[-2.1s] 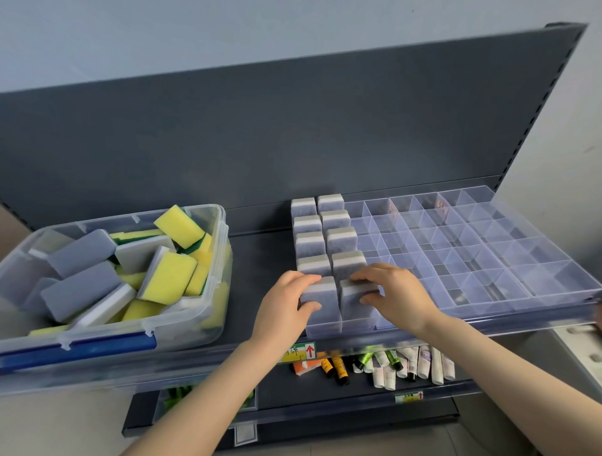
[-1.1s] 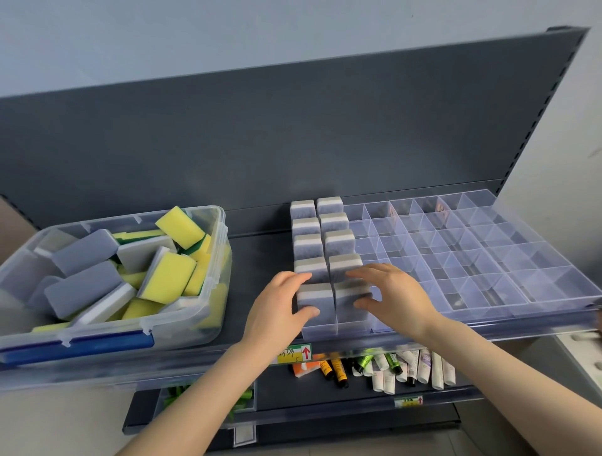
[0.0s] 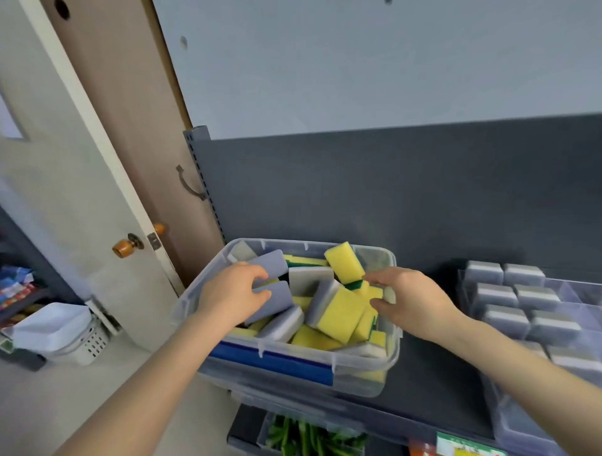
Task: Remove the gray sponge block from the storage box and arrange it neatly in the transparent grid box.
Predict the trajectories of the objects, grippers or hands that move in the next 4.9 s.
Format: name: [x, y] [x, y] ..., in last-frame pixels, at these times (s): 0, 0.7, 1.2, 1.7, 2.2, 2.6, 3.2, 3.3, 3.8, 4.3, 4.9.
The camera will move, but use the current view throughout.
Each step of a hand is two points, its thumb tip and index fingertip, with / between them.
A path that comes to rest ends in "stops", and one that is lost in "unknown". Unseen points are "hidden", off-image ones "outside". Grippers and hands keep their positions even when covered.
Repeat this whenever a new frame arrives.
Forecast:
gray sponge block: [271, 300] [273, 307] [244, 288] [262, 266] [343, 261] [517, 276] [601, 259] [596, 253] [587, 256] [578, 270] [568, 274]
gray sponge block: [282, 325] [282, 325] [277, 323] [301, 283] [391, 283] outside outside outside outside outside outside
left hand: [268, 284]/[266, 269] [277, 297]/[282, 281] [247, 278]/[248, 260] [261, 256]/[258, 240] [345, 253]/[350, 228] [518, 270]/[523, 242] [600, 251]/outside [594, 245]/outside [582, 250]/[589, 231] [576, 262]/[579, 245] [559, 266]/[567, 253]
right hand: [370, 296]/[359, 269] [285, 297]/[289, 295] [267, 317]/[283, 301] [301, 277]/[305, 254] [397, 279]/[400, 251] outside outside outside outside outside outside

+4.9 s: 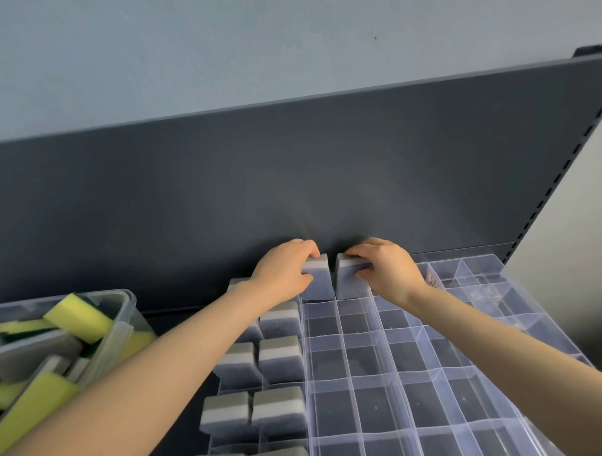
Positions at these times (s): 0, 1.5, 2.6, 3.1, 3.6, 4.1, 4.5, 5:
gray sponge block: [36, 354] [36, 354] [36, 354] [33, 357] [51, 359] [9, 334] outside [7, 333]
left hand: [306, 271]/[315, 254] [284, 275]/[284, 253] outside outside outside outside outside outside
right hand: [366, 270]/[346, 252] [350, 267]/[337, 245] [4, 420]/outside outside [9, 358]/[3, 350] outside outside outside

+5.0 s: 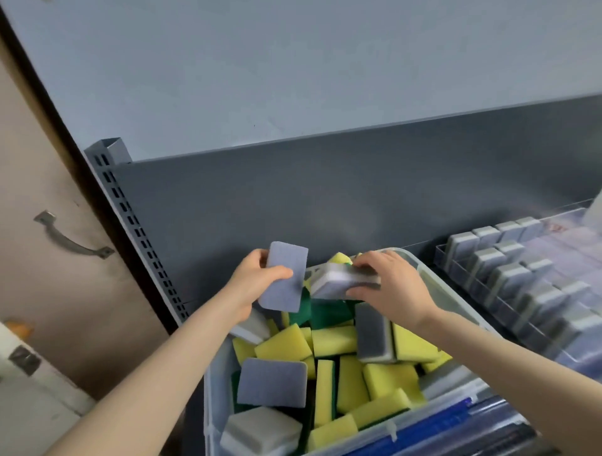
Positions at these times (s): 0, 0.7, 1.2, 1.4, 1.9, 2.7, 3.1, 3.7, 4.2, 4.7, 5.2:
gray sponge block: [283, 276] [419, 248] [578, 255] [595, 255] [555, 218] [532, 223] [530, 235] [521, 244] [519, 254] [523, 250] [519, 247]
gray sponge block: [342, 281] [495, 260] outside outside outside [556, 225] [551, 232] [543, 242] [538, 249] [544, 246] [542, 242]
left hand: [292, 267]/[280, 255] [432, 229]/[415, 214] outside/[588, 219] outside [569, 202]/[562, 187] [544, 216]/[537, 197] [541, 229]/[540, 211] [531, 234]/[523, 220] [525, 247]/[520, 235] [536, 249]/[522, 231] [519, 224]/[504, 214]
right hand: [348, 290]/[355, 265] [513, 262]/[527, 236] outside outside outside [578, 219]/[576, 203] [574, 227]/[570, 210] [566, 234]/[548, 221] [564, 239]/[549, 238] [565, 239]/[545, 225] [566, 219]/[548, 207]

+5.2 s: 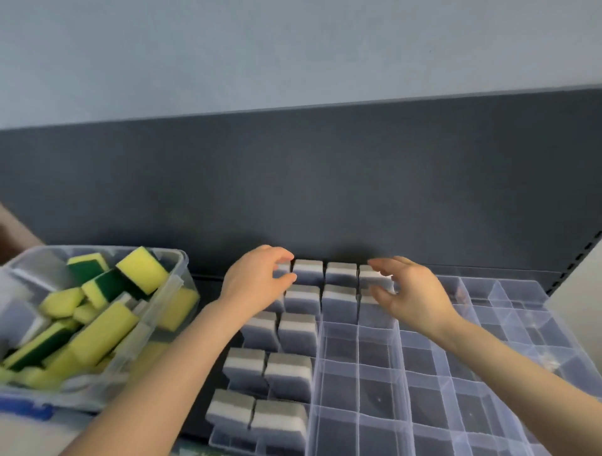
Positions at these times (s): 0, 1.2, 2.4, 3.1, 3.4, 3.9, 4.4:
gray sponge block: [17, 322] [17, 322] [5, 326] outside [6, 288] [69, 336] [219, 368]
gray sponge block: hidden [40, 338] [78, 324] outside [12, 342] [108, 446] outside
left hand: [294, 270]/[293, 252] outside [14, 333]/[31, 312] [1, 271]/[3, 250] [16, 279]/[20, 252] [87, 328]/[80, 295] [237, 358]/[228, 323]
right hand: [373, 284]/[367, 260] [76, 328]/[71, 306] [77, 318]/[108, 288] [19, 312]/[36, 275] [37, 340]/[60, 298] [144, 439]/[167, 384] outside/[364, 416]

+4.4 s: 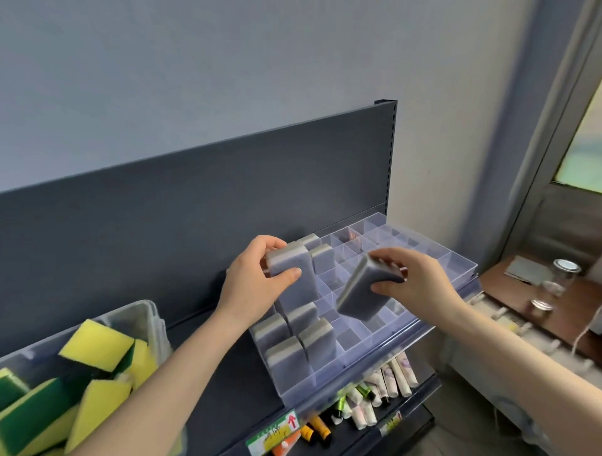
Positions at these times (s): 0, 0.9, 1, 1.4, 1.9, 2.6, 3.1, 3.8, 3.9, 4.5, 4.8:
gray sponge block: [293, 277] [308, 264] [309, 266] [311, 277] [312, 287] stops
gray sponge block: [367, 287] [343, 258] [342, 259] [337, 268] [333, 279] stops
left hand: [298, 269]/[286, 248] [304, 259]/[306, 239] [306, 261]/[307, 241] [310, 268]/[311, 252] [313, 279]/[312, 263] [316, 280]/[309, 257] [282, 272]/[270, 257] outside outside outside outside
right hand: [375, 286]/[368, 253] [352, 252]/[336, 237] [351, 252]/[334, 238] [345, 257]/[330, 248] [339, 269]/[322, 263] [337, 268]/[319, 255] [330, 252]/[316, 242] [164, 370]/[138, 363] [132, 397]/[104, 390] outside outside

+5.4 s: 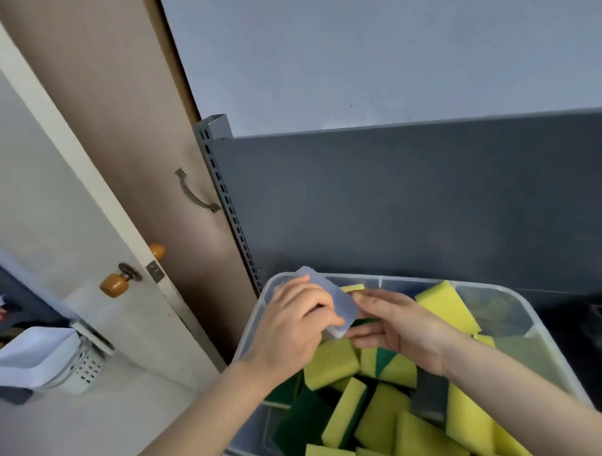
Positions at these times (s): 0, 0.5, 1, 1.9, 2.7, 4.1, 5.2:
gray sponge block: [328, 301] [315, 303] [257, 261] [310, 296] [389, 297] outside outside
gray sponge block: hidden hidden [291, 309] [362, 268] [503, 337] outside outside
left hand: [310, 309]/[333, 312] [303, 293]/[302, 278] [261, 256]/[256, 235] [310, 273]/[315, 261] [398, 276]/[401, 254] outside outside
right hand: [350, 299]/[342, 299] [341, 328]/[338, 298] [278, 326]/[290, 287] [357, 262]/[371, 257] [480, 352]/[551, 296] outside outside

